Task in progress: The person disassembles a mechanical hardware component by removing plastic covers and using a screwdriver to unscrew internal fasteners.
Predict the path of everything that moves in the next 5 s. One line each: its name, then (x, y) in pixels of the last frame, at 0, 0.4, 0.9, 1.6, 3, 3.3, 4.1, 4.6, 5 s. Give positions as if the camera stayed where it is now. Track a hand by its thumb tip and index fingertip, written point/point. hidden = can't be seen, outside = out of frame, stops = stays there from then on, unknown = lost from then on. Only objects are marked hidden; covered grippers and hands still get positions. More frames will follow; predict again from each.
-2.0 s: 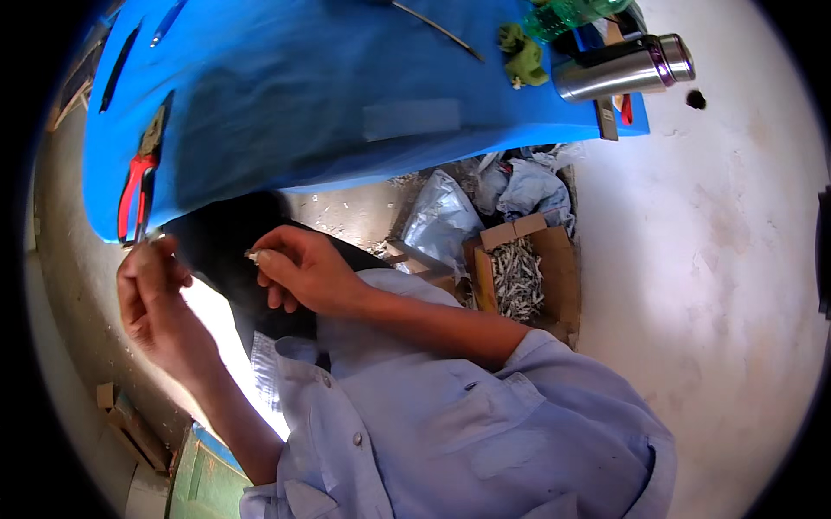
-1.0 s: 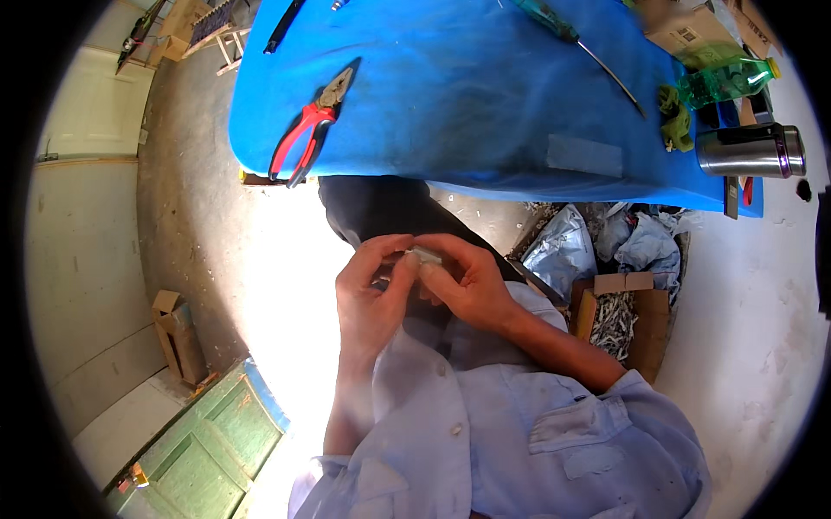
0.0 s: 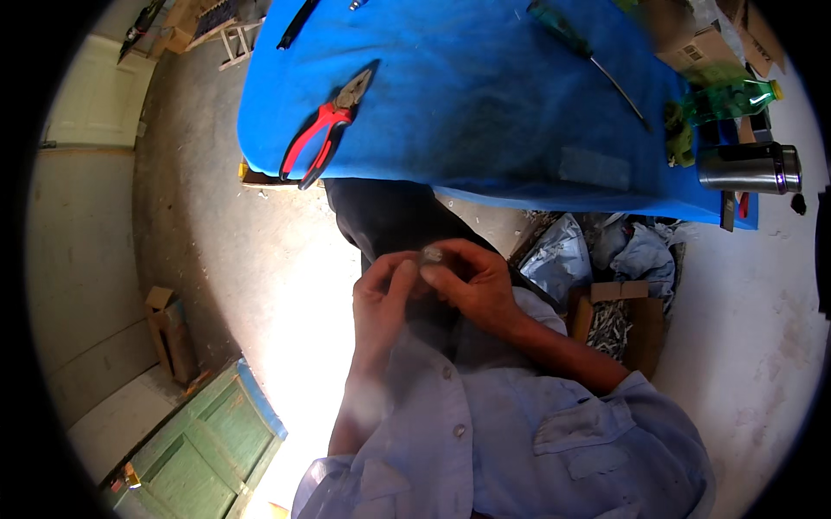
small silver metal motor part: (430, 256) (433, 257) (329, 247) (350, 372) hidden hidden hidden hidden hidden
left hand: (409, 264)/(418, 259) (424, 276)/(422, 267) (322, 260)/(333, 260) (347, 371)/(352, 373) (250, 93)/(252, 108) (249, 91)/(254, 120) stops
right hand: (428, 272)/(425, 255) (435, 268)/(431, 258) (449, 249)/(441, 258) (539, 122)/(541, 110) (487, 138)/(494, 123) stops

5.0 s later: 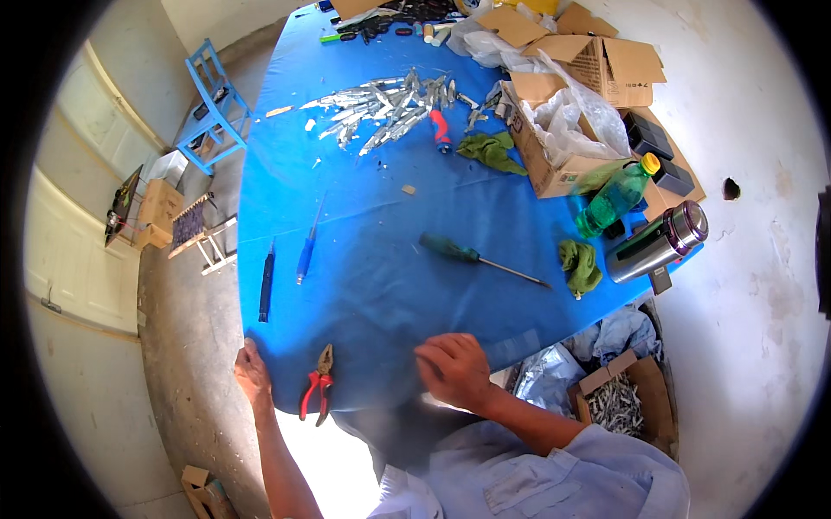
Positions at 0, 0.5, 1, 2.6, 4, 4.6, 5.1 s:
red and blue electric toothbrush handle: (440, 130) (440, 130) (440, 130) (440, 130) (440, 131) (462, 150) (385, 212)
left hand: (248, 341)/(255, 355) (247, 340)/(257, 355) (247, 339)/(257, 356) (247, 340)/(258, 355) (249, 342)/(260, 360) (251, 344)/(262, 362) (259, 308)/(256, 305)
right hand: (424, 361)/(423, 352) (424, 359)/(422, 352) (425, 359)/(423, 352) (425, 359)/(424, 351) (442, 160)/(457, 144) (474, 153)/(477, 168) (426, 217)/(406, 226)

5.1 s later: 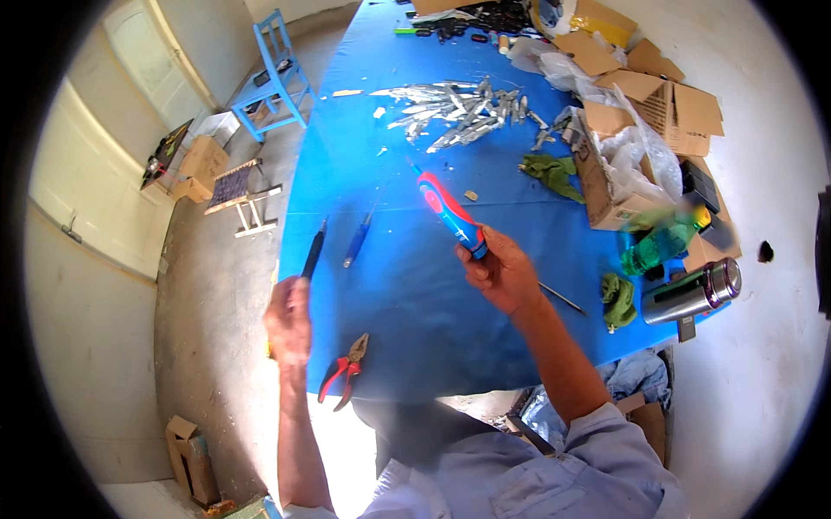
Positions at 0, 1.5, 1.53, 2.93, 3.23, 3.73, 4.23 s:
red and blue electric toothbrush handle: (451, 214) (424, 210) (424, 210) (422, 215) (420, 215) (409, 212) (398, 212)
left hand: (301, 284)/(297, 280) (421, 216)/(424, 202) (420, 216)/(424, 202) (416, 211)/(416, 204) (413, 210)/(414, 204) (405, 208)/(403, 204) (396, 202)/(395, 204)
right hand: (489, 227)/(468, 233) (443, 225)/(421, 226) (443, 224)/(421, 226) (443, 222)/(416, 237) (444, 221)/(419, 245) (440, 223)/(410, 236) (431, 228)/(410, 241)

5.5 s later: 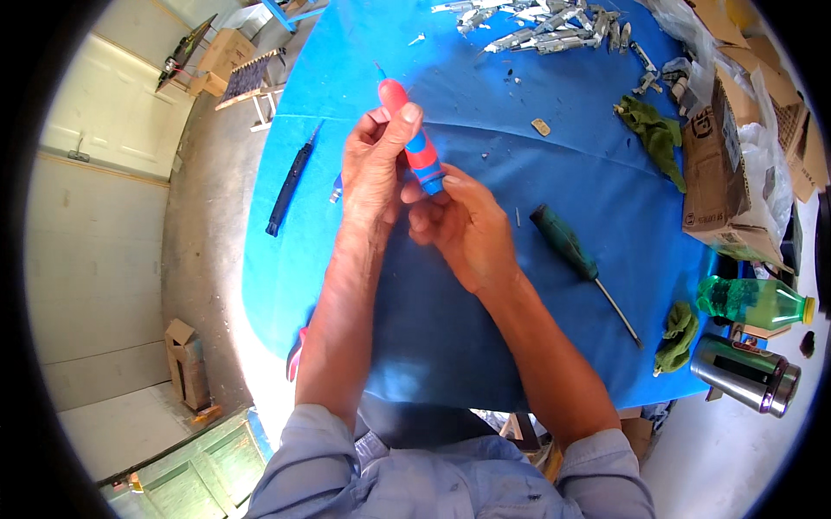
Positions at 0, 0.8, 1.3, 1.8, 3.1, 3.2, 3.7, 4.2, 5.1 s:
red and blue electric toothbrush handle: (413, 136) (416, 135) (420, 137) (428, 133) (436, 129) (436, 130) (437, 128) (436, 126) (422, 133)
left hand: (413, 109)/(405, 114) (388, 109)/(408, 116) (403, 132)/(413, 110) (414, 145)/(420, 105) (426, 142)/(427, 108) (424, 143)/(426, 108) (419, 140)/(418, 108) (420, 138)/(421, 106) (406, 125)/(414, 116)
right hand: (451, 177)/(418, 171) (454, 175)/(420, 168) (458, 177)/(420, 163) (463, 177)/(427, 160) (487, 155)/(434, 168) (488, 154)/(435, 168) (491, 151)/(436, 175) (487, 152)/(430, 179) (463, 156)/(417, 171)

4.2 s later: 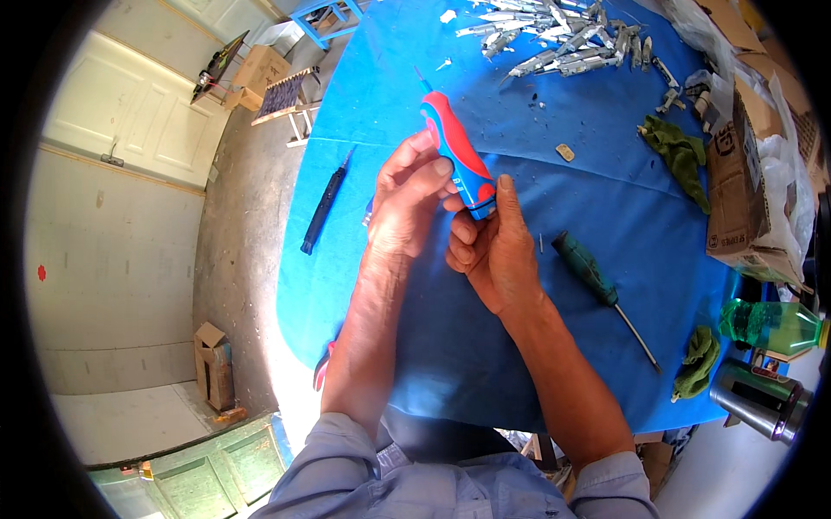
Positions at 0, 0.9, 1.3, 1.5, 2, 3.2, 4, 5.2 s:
red and blue electric toothbrush handle: (460, 154) (447, 161) (446, 164) (431, 158) (404, 157) (276, 411) (299, 478) (316, 475)
left hand: (444, 166)/(446, 135) (432, 154)/(439, 144) (411, 144)/(433, 141) (406, 144)/(427, 141) (381, 145)/(411, 131) (255, 380)/(278, 357) (282, 466)/(293, 431) (343, 464)/(317, 452)
right hand: (510, 179)/(455, 206) (486, 184)/(442, 198) (489, 185)/(441, 202) (490, 184)/(431, 209) (481, 183)/(436, 211) (303, 448)/(245, 426) (302, 502)/(271, 496) (314, 492)/(297, 486)

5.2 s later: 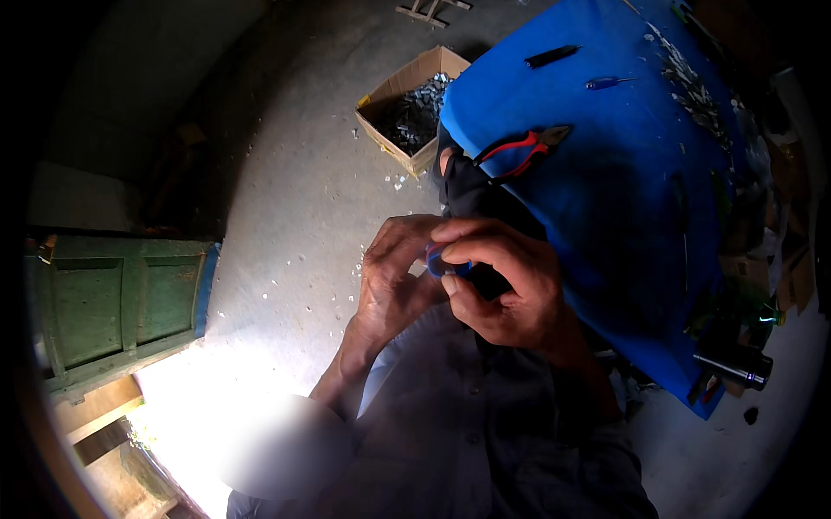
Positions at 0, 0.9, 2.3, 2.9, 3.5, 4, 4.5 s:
red and blue electric toothbrush handle: (441, 262) (448, 261) (472, 307) (469, 313) (469, 307) (485, 309) (479, 282)
left hand: (451, 269)/(450, 232) (460, 275)/(449, 236) (454, 298)/(473, 278) (445, 299)/(470, 280) (465, 324)/(467, 297) (462, 339)/(474, 321) (450, 300)/(469, 290)
right hand: (451, 280)/(453, 252) (468, 263)/(468, 243) (500, 317)/(499, 300) (498, 319)/(508, 303) (495, 294)/(506, 283) (523, 293)/(511, 279) (528, 254)/(504, 252)

